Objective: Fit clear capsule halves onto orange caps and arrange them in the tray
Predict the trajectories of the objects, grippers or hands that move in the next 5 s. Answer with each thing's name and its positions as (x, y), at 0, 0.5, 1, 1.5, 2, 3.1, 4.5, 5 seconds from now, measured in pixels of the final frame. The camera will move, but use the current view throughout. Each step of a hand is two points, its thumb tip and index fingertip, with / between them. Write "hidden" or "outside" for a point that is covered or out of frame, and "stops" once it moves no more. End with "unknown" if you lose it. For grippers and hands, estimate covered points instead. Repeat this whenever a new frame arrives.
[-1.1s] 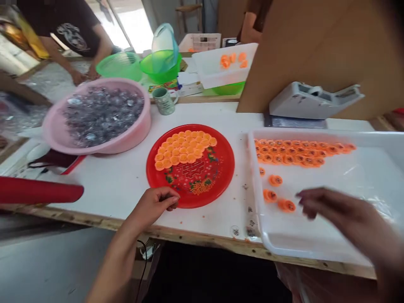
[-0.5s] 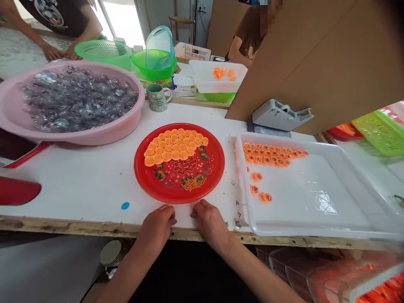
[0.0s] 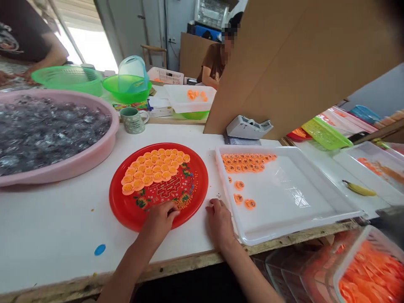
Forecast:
left hand: (177, 209)/(178, 215) (181, 212)/(181, 218) (180, 206)/(181, 211) (173, 204)/(178, 203) (172, 226)/(176, 227) (188, 257)/(195, 254) unknown
right hand: (216, 208)/(210, 207) (213, 194)/(211, 188) (211, 201)/(205, 201) (198, 198)/(192, 198) (222, 229)/(211, 222) (214, 226)/(203, 220) unknown

